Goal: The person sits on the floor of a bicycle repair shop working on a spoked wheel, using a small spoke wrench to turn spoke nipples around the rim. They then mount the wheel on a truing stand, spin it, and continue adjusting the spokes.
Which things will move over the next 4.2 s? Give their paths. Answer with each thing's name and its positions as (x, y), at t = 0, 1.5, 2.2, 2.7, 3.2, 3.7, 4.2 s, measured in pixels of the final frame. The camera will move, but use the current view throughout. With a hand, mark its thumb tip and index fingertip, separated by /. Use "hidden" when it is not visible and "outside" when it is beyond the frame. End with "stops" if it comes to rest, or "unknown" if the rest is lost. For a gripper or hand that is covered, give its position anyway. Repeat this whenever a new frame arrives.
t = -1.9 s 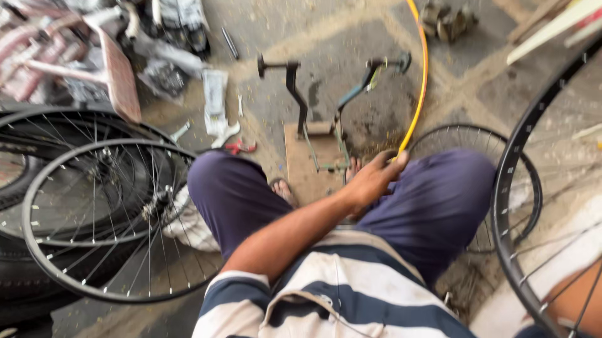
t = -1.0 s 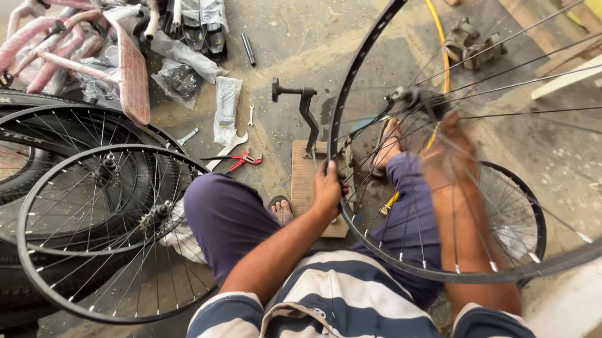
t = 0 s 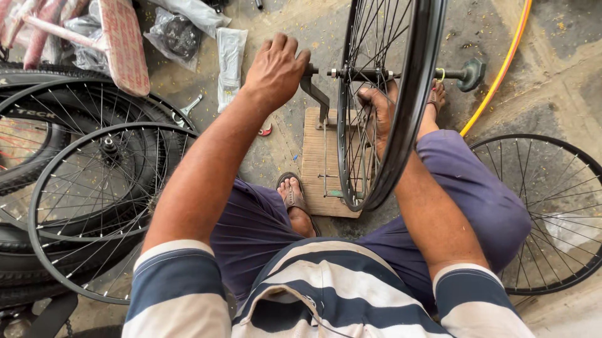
black spoked bicycle wheel: (384, 75) (378, 72) (383, 73) (401, 97) (390, 72) (383, 74) (383, 73)
left hand: (298, 59)/(299, 55) (309, 63)/(297, 63) (308, 62)/(298, 58) unknown
right hand: (367, 80)/(369, 70) (370, 85)/(376, 68) (374, 80)/(378, 67) (392, 80)/(391, 79) (379, 83)/(379, 73) (371, 88)/(378, 71) (369, 86)/(378, 69)

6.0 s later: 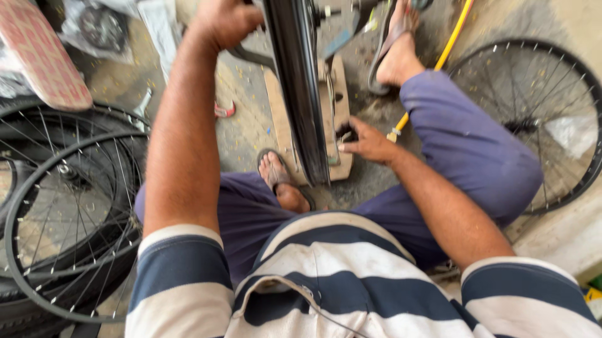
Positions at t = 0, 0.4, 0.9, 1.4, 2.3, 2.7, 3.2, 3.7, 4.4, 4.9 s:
black spoked bicycle wheel: (296, 47) (303, 31) (311, 32) (312, 29) (305, 30) (304, 28) (304, 31) (308, 33) (314, 29) (315, 30)
metal truing stand with wooden base: (315, 80) (301, 84) (298, 89) (297, 86) stops
left hand: (271, 14)/outside (283, 16)/outside (291, 20)/outside (292, 26)/outside (286, 30)/outside (282, 32)/outside (286, 32)/outside stops
right hand: (332, 145)/(329, 129) (334, 140)/(333, 139) (339, 135)/(336, 136) (339, 135)/(332, 128) (423, 26)/outside outside outside outside outside outside

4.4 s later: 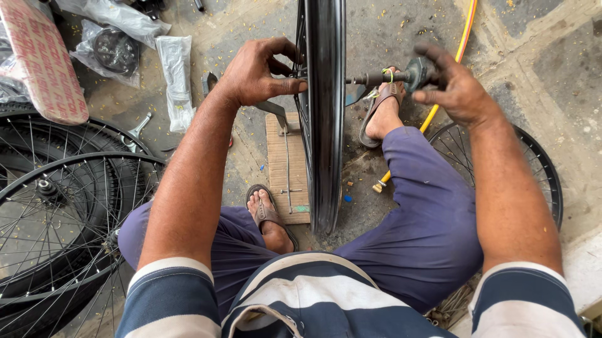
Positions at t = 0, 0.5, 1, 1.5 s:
right hand: (429, 79)/(420, 57) (445, 54)/(423, 59) (435, 65)/(421, 61) (420, 84)/(414, 59)

